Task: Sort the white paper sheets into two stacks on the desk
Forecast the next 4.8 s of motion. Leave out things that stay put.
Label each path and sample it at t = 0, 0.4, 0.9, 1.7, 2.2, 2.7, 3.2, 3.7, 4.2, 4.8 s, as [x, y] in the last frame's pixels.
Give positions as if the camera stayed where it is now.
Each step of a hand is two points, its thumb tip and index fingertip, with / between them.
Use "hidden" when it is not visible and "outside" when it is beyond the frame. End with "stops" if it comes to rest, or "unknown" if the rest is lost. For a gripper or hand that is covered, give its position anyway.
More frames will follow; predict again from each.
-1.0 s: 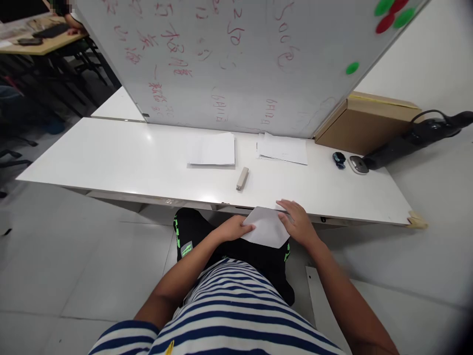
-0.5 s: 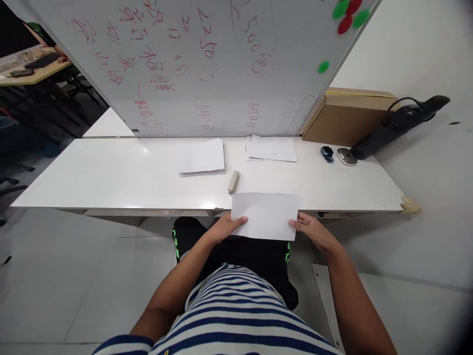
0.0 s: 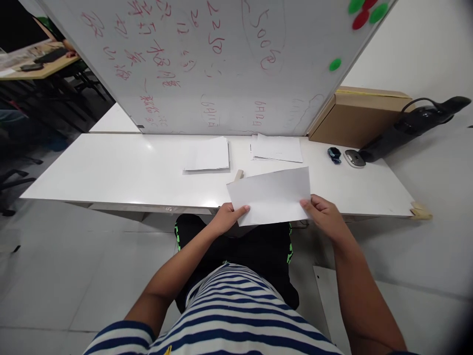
set of white paper sheets: [271, 196] [266, 195] [283, 151] [279, 149] [277, 149] [275, 151] stops
set of white paper sheets: hidden hidden hidden hidden hidden hidden [203, 157] [202, 157] [200, 159] [189, 178]
left hand: [249, 206]/[247, 212] [243, 202]/[242, 208] [223, 192]/[224, 192] [222, 193]/[222, 190] [223, 193]/[222, 190] [223, 193]/[222, 191] [222, 194]/[221, 192] [222, 194]/[221, 192] [222, 194]/[221, 193] [201, 192]/[206, 179]
right hand: [299, 202]/[305, 212] [294, 202]/[291, 205] [301, 161]/[300, 163] unknown

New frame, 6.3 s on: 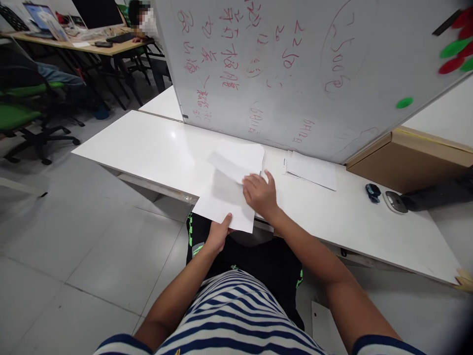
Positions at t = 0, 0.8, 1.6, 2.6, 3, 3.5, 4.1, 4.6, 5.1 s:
set of white paper sheets: [224, 207] [226, 207] [223, 206] [217, 202] [219, 202] [221, 211] [225, 221] [278, 203] [280, 199]
single white paper sheet: [233, 170] [226, 205] hidden hidden hidden hidden hidden hidden hidden
single white paper sheet: hidden hidden hidden [236, 156] [238, 157] [222, 203] hidden hidden hidden
left hand: [232, 213]/[228, 207] [238, 217]/[242, 219] [224, 214]/[231, 211] [216, 214]/[223, 212] [219, 213]/[227, 211] [226, 216]/[236, 218] [223, 230]/[230, 232] [242, 207]/[240, 199] [259, 198]/[254, 194]
right hand: [246, 187]/[240, 182] [242, 222]/[238, 218] [243, 202]/[240, 195] [244, 169]/[246, 171] [245, 168]/[248, 171] [232, 219]/[230, 218] [254, 226]/[254, 223] [309, 213]/[306, 208] [297, 213]/[299, 206]

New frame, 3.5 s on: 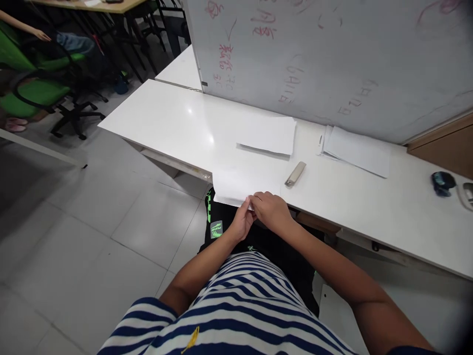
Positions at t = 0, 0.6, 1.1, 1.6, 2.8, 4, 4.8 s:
set of white paper sheets: [242, 192] [246, 203] [314, 188] [315, 184] [300, 189] [297, 183] [272, 218]
left hand: [249, 198]/[259, 201] [243, 212]/[250, 214] [269, 190]/[265, 180] [290, 181]/[283, 176] [286, 181]/[286, 172] [280, 172]/[276, 170] [261, 204]/[256, 205]
right hand: [254, 202]/[251, 201] [278, 211]/[277, 207] [356, 203]/[350, 196] [336, 201]/[339, 194] [314, 200]/[307, 191] [317, 189]/[312, 189] [313, 183]/[299, 182]

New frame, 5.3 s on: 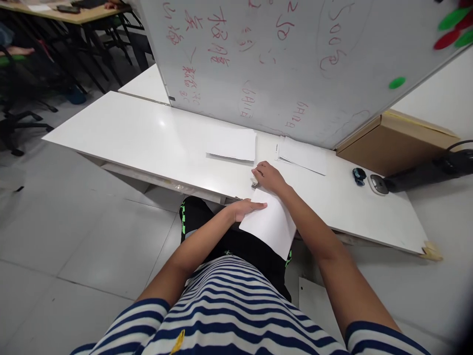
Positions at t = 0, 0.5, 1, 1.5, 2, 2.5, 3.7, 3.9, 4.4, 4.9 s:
set of white paper sheets: [270, 222] [273, 211] [273, 208] [274, 208] [274, 208] hidden [273, 207] [271, 203] [270, 207] [267, 205]
small beige stapler: [256, 180] [255, 181] [256, 182] [256, 182] [258, 181] [260, 181] [262, 175] [261, 172] [261, 174] [265, 169]
right hand: [254, 170]/[254, 176] [256, 171]/[255, 174] [256, 171]/[254, 174] [256, 171]/[254, 175] [252, 170]/[254, 173] [248, 168]/[248, 169] [261, 158]/[261, 166] [262, 157]/[261, 165] [264, 156]/[262, 163] [270, 155]/[267, 158]

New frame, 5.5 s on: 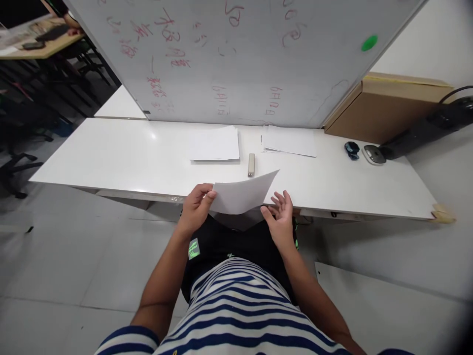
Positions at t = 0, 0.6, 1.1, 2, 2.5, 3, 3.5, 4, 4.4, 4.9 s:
set of white paper sheets: [242, 194] [226, 181] [226, 179] [260, 207] [276, 197] [275, 190] [275, 196] [273, 199] stops
left hand: [212, 193]/[214, 193] [193, 171]/[195, 169] [193, 170]/[194, 168] [238, 196]/[238, 197] unknown
right hand: [264, 207]/[284, 189] [241, 176]/[241, 175] [244, 181]/[246, 174] [278, 212]/[275, 209] [294, 208]/[291, 205] [292, 202]/[289, 199] [292, 205]/[289, 201] [290, 207]/[287, 205] stops

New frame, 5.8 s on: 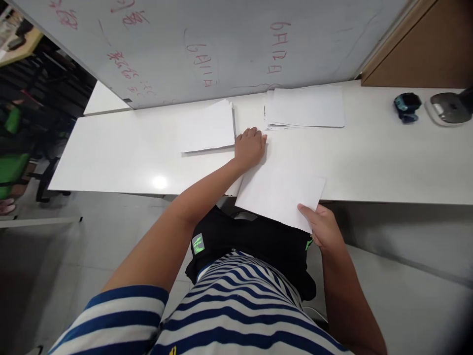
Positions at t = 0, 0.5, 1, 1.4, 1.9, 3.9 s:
set of white paper sheets: [280, 195] [280, 196] [276, 195] [279, 196] [280, 197] [288, 209]
right hand: [298, 204]/[296, 202] [297, 203]/[296, 202] [295, 204]/[292, 202] [297, 205]/[294, 202] [297, 206]/[295, 202] [313, 222]/[308, 213]

